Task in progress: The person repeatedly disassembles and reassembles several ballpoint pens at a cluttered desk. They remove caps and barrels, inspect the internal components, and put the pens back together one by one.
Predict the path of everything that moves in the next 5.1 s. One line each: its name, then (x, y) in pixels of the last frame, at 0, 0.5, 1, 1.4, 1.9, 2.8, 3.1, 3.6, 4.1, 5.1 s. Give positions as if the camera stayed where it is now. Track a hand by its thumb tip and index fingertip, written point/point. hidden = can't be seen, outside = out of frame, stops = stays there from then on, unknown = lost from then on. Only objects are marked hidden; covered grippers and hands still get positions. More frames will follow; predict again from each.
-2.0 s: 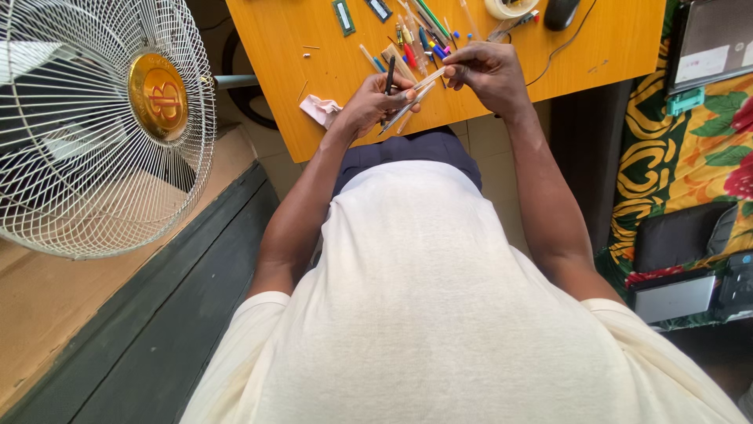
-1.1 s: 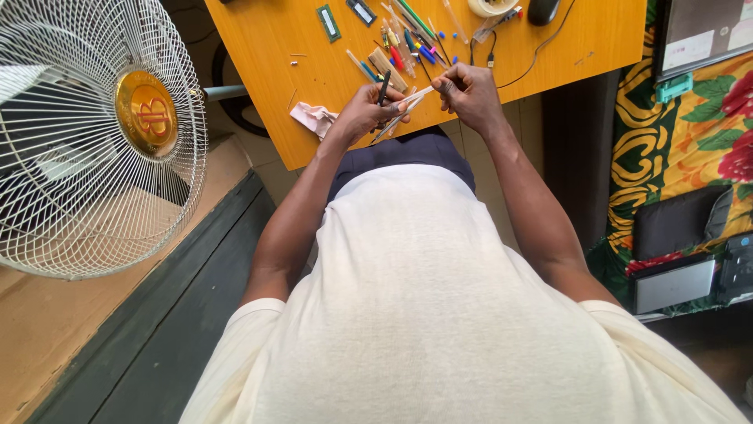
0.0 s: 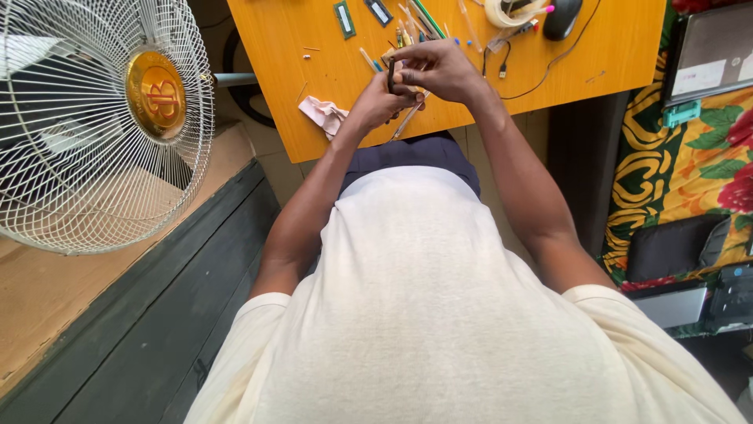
black pen: (391, 77) (369, 63) (315, 51) (335, 51) (334, 55) (361, 53) (365, 54) (359, 50) (361, 54) (374, 60)
clear pen barrel: (407, 115) (396, 86) (354, 59) (372, 62) (369, 69) (393, 67) (397, 62) (393, 67) (402, 56) (413, 65)
left hand: (423, 93)/(421, 82) (400, 71)/(405, 67) (349, 46)/(358, 43) (366, 46)/(375, 43) (370, 53)/(377, 49) (397, 56)/(404, 50) (399, 58)/(404, 51) (396, 56)/(404, 48) (400, 60)/(406, 49) (409, 68)/(415, 60)
right hand: (403, 66)/(398, 53) (450, 15)/(447, 13) outside outside (432, 8)/(435, 1) (426, 36)/(423, 28) (425, 34)/(425, 27) (424, 36)/(419, 29) (424, 46)/(416, 22) (438, 47)/(428, 43)

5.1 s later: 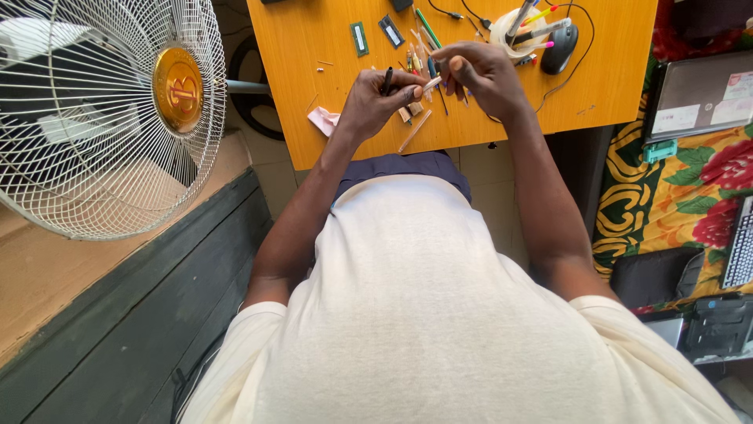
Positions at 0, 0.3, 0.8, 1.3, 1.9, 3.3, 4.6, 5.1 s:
black pen: (386, 84) (379, 78) (336, 89) (356, 76) hidden (362, 82) stops
clear pen barrel: (424, 90) (417, 86) (365, 94) (382, 72) (382, 72) (382, 72) (391, 77) (378, 78)
dark ink refill: (444, 100) (444, 100) (444, 100) hidden hidden hidden (468, 71) (504, 86)
left hand: (418, 92)/(424, 86) (409, 86)/(414, 80) (359, 84)/(360, 80) (371, 82)/(367, 74) (391, 86)/(389, 69) (361, 97)/(363, 88) (389, 85)/(387, 74) (376, 92)/(365, 82)
right hand: (447, 74)/(437, 71) (441, 69)/(437, 66) (443, 71)/(440, 70) (434, 78)/(435, 76) (421, 79)/(425, 78) (441, 99)/(444, 100) (472, 85)/(471, 71) (494, 112)/(495, 108)

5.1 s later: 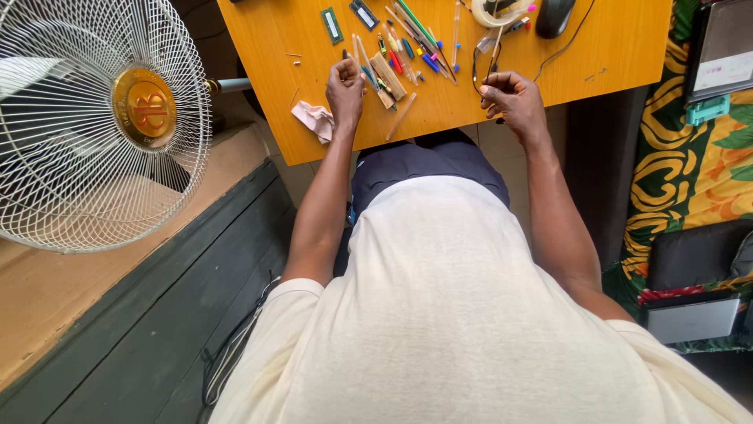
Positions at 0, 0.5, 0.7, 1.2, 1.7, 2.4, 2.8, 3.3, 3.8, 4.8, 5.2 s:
translucent pen barrel: (401, 117) (403, 111) (403, 111) (405, 105) (395, 73) (390, 67) (385, 60) (363, 51) (368, 54) (372, 60) (386, 61)
dark ink refill: (494, 57) (506, 59) (499, 60) (496, 63) (448, 110) (434, 108) (420, 97) (401, 82) hidden hidden hidden
left hand: (362, 74)/(350, 64) (398, 108)/(395, 98) (403, 119)/(398, 106) (404, 104)/(401, 96) (392, 79)/(396, 65) (386, 73)/(391, 59) (381, 66)/(384, 53) (356, 57)/(360, 45) (359, 58)/(360, 49) (367, 59)/(368, 53) (378, 63)/(380, 54)
right hand: (482, 88)/(484, 83) (492, 90)/(491, 86) (488, 93)/(488, 88) (489, 96)/(487, 90) (472, 122)/(466, 113) (457, 126)/(455, 117) (434, 109)/(433, 89) (419, 87)/(417, 90) (397, 78)/(401, 85) (397, 87)/(398, 91) (408, 94)/(405, 97)

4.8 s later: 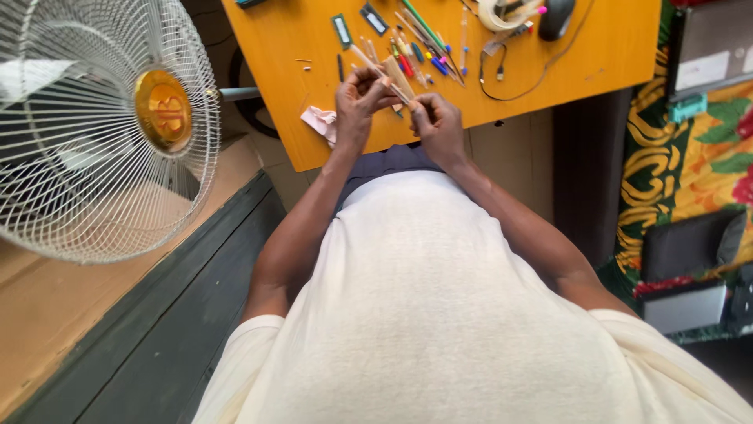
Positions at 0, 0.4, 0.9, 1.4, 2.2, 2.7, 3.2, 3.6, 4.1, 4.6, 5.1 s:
translucent pen barrel: (382, 77) (396, 77) (435, 92) (523, 10) outside stops
green pencil: (425, 26) (425, 26) (425, 26) (425, 26) (425, 26) (425, 26) (425, 26) (425, 26) (425, 26) outside outside
clear pen tube: hidden hidden hidden hidden hidden hidden hidden hidden (367, 80) (346, 79) (351, 67)
left hand: (383, 78)/(382, 71) (394, 81)/(396, 72) (435, 104)/(434, 93) (456, 73)/(459, 51) (362, 103)/(361, 88) (339, 100)/(341, 87) (306, 94)/(309, 81) (314, 85)/(317, 74) (360, 77)/(366, 77) (350, 93)/(359, 97) (361, 75)/(367, 82)
right hand: (411, 104)/(411, 107) (421, 109)/(417, 112) (446, 102)/(445, 94) (548, 14)/(547, 17) (477, 51)/(476, 48) (463, 40)/(467, 34) (438, 35)/(442, 29) (439, 28)/(440, 25) (372, 81)/(372, 79) (422, 6)/(427, 1) outside

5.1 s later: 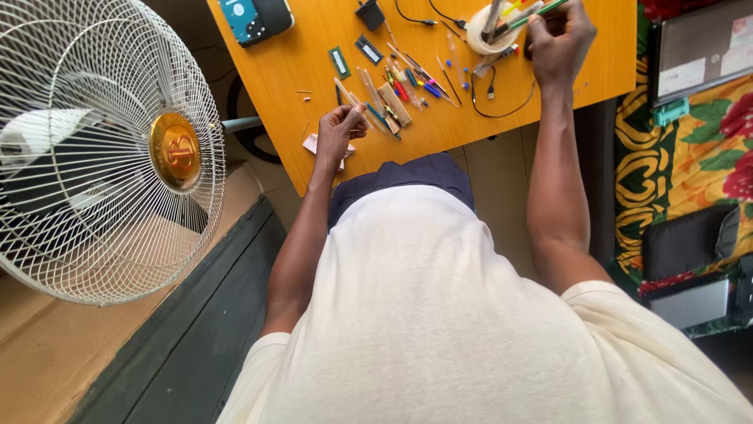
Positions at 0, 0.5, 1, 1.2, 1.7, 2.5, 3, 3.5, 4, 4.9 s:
green pencil: (532, 15) (487, 27) stops
clear pen tube: (349, 101) (366, 107) (373, 108) (367, 108) (369, 109) hidden hidden hidden hidden hidden
red ink refill: (449, 80) (449, 80) (449, 80) (449, 80) (449, 80) (449, 80) (449, 80) (449, 80) (450, 84) (446, 54)
transparent pen barrel: hidden hidden hidden hidden (414, 88) (414, 88) (414, 89) (403, 91) (375, 116) (388, 115)
left hand: (358, 108)/(364, 114) (374, 114)/(379, 117) (380, 115)/(387, 114) (375, 116)/(379, 112) (376, 114)/(378, 108) (366, 128)/(366, 121) (370, 116)/(372, 108) (400, 110)/(401, 105) (376, 109)/(384, 102) (399, 115)/(400, 106)
right hand: (537, 15)/(541, 19) (551, 44)/(550, 40) (522, 54)/(525, 49) (519, 61)/(521, 57) (463, 87)/(466, 88) (444, 78)/(443, 75) (427, 108)/(429, 100) (426, 113)/(427, 110) (467, 86)/(459, 84) (448, 62)/(446, 63)

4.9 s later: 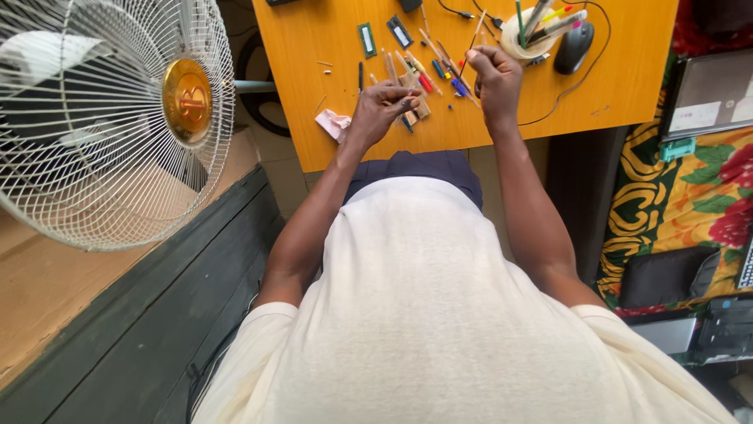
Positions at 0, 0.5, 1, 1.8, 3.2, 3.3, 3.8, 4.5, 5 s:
red ink refill: (471, 47) (446, 38) (442, 38) (440, 43) (421, 76) hidden hidden hidden hidden
transparent pen barrel: (404, 99) (404, 99) (407, 103) (408, 101) (412, 91) (419, 84) (413, 78) (435, 88) (526, 151)
left hand: (415, 101)/(416, 93) (419, 102)/(422, 95) (420, 105)/(424, 96) (424, 106)/(428, 98) (424, 92)/(427, 80) (426, 93)/(428, 79) (419, 91)/(421, 73) (431, 102)/(435, 85) (504, 156)/(508, 140)
right hand: (473, 55)/(470, 56) (455, 35)/(451, 29) (451, 37)/(446, 32) (452, 39)/(447, 36) (474, 67)/(468, 63) (476, 53)/(467, 56) (453, 52)/(437, 41) (454, 79)/(451, 70) (544, 151)/(543, 138)

